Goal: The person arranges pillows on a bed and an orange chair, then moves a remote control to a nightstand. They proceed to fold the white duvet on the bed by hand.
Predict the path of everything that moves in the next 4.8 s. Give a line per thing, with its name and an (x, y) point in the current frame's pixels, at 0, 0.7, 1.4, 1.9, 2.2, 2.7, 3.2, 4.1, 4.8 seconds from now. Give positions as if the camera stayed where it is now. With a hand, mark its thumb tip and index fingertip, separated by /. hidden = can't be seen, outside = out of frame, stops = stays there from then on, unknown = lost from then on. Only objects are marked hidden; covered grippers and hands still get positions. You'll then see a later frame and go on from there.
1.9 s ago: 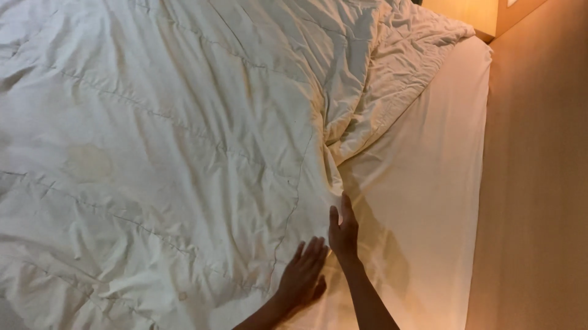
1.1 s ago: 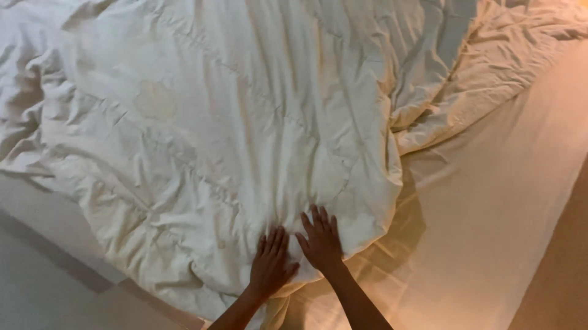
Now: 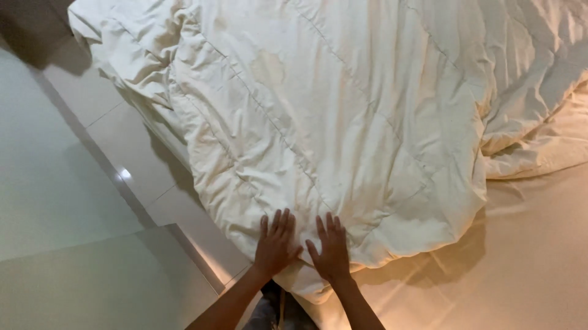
white quilted duvet: (354, 73) (350, 63) (354, 80) (353, 57) (350, 57) (354, 33) (342, 15) (330, 51) (341, 29)
left hand: (301, 246)/(293, 216) (294, 273)/(296, 229) (309, 256)/(326, 212) (341, 287)/(335, 238) (336, 260)/(333, 230) (335, 210)/(331, 183) (333, 85)/(331, 71) (311, 76)/(310, 57) (340, 103)/(339, 83)
right hand: (308, 241)/(320, 216) (298, 272)/(304, 227) (343, 235)/(343, 204) (341, 274)/(336, 229) (338, 256)/(336, 226) (336, 201)/(335, 179) (340, 83)/(338, 61) (334, 75)/(343, 56) (342, 109)/(342, 84)

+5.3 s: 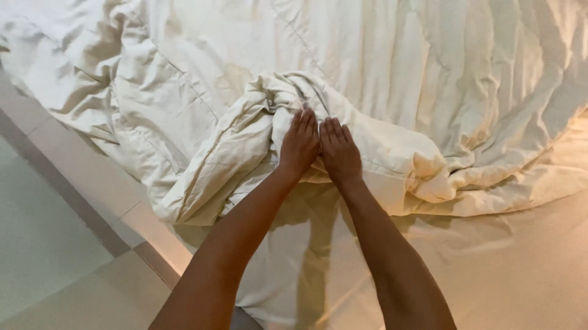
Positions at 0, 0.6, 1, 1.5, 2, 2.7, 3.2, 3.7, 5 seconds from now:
white quilted duvet: (331, 55) (361, 61) (337, 110) (305, 150) (309, 146) (340, 109) (344, 103) (339, 105) (315, 146)
left hand: (316, 139)/(314, 118) (316, 254)/(307, 222) (293, 320)/(291, 287) (279, 286)/(287, 260) (280, 276)/(290, 255) outside outside outside (264, 309)/(277, 285)
right hand: (322, 146)/(324, 124) (322, 257)/(318, 232) (297, 320)/(308, 292) (274, 292)/(292, 263) (292, 269)/(295, 253) outside outside outside (275, 329)/(305, 300)

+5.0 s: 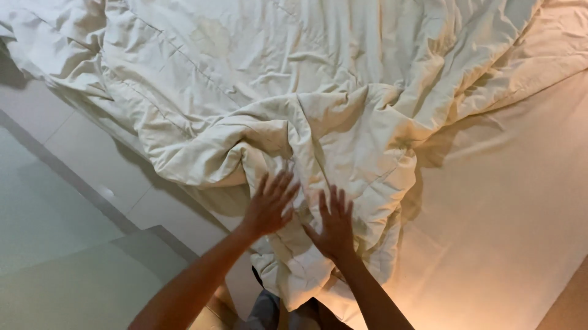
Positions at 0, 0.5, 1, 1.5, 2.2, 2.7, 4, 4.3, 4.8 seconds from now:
white quilted duvet: (299, 50) (285, 56) (289, 58) (286, 66) (282, 89) (312, 34) (319, 30) (309, 33) (312, 18)
left hand: (292, 210)/(298, 184) (263, 166)/(272, 148) (253, 216)/(257, 198) (258, 296)/(261, 260) (368, 253)/(354, 205) (351, 251)/(346, 217) (386, 290)/(393, 256) (361, 259)/(373, 237) (352, 242)/(366, 215)
right hand: (304, 224)/(323, 190) (266, 196)/(275, 159) (275, 229)/(264, 201) (275, 296)/(266, 267) (355, 169)/(368, 139) (377, 174)/(375, 149) (391, 191)/(411, 179) (352, 186)/(373, 170) (387, 191)/(409, 182)

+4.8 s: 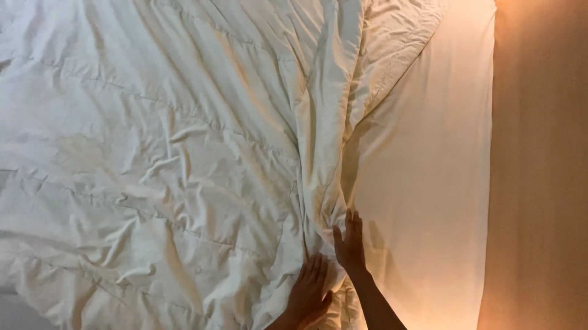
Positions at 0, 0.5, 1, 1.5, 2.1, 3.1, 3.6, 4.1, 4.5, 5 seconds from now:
white quilted duvet: (193, 110) (224, 108) (248, 76) (240, 75) (231, 79) (236, 90) (222, 85) (249, 96) (253, 101) (268, 95)
left hand: (328, 291)/(327, 259) (314, 191)/(337, 180) (334, 175)/(348, 177) (300, 162)/(301, 163) (265, 156)/(266, 155) (264, 149)/(278, 151) (233, 136)/(247, 138) (302, 151)/(315, 153) (298, 154)/(295, 156) (336, 147)/(344, 147)
right hand: (334, 226)/(348, 208) (319, 218)/(352, 208) (314, 215)/(344, 201) (287, 216)/(302, 193) (243, 188)/(264, 178) (248, 236)/(255, 210) (208, 227)/(220, 201) (271, 204)/(301, 200) (275, 207)/(291, 199) (317, 216)/(328, 202)

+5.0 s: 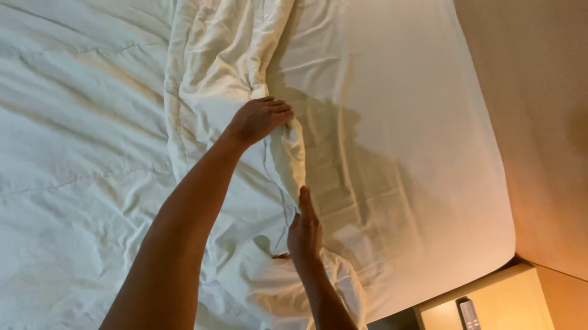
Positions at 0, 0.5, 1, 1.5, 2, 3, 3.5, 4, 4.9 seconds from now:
white quilted duvet: (156, 105) (222, 114) (248, 119) (231, 107) (205, 118) (183, 83) (171, 48) (178, 52) (181, 77)
left hand: (280, 120)/(289, 114) (387, 98)/(399, 86) (399, 156)/(408, 132) (380, 229)/(376, 202) (438, 240)/(414, 201) (418, 238)/(410, 214) unknown
right hand: (301, 209)/(304, 187) (412, 198)/(421, 173) (388, 206)/(407, 181) (382, 248)/(393, 219) (381, 172)/(397, 141) (382, 176)/(396, 148) (386, 180)/(395, 155) (388, 190)/(400, 165) (375, 104)/(384, 76)

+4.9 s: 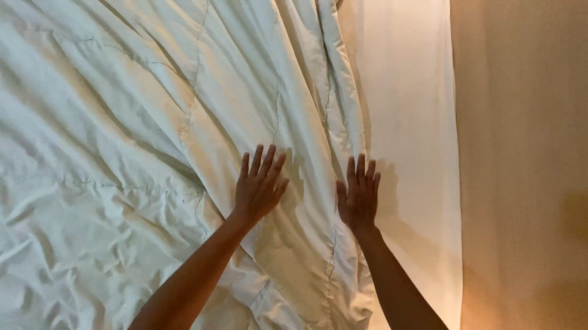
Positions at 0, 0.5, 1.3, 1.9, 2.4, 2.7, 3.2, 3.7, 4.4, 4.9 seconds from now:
white quilted duvet: (147, 110) (155, 95) (151, 32) (161, 34) (149, 54) (140, 65) (77, 86) (61, 135) (31, 150) (35, 194)
left hand: (287, 180)/(283, 152) (295, 115)/(289, 92) (295, 130)/(292, 108) (292, 131)/(290, 109) (292, 131)/(288, 107) (291, 131)/(289, 107) (268, 232)/(261, 205) (251, 286)/(238, 268) outside/(265, 318) outside
right hand: (338, 180)/(353, 157) (332, 101)/(348, 78) (343, 51)/(348, 29) (396, 51)/(395, 32) (282, 98)/(284, 73) (328, 113)/(338, 91) (342, 211)/(356, 194) (258, 276)/(264, 252) (275, 312)/(278, 286) outside

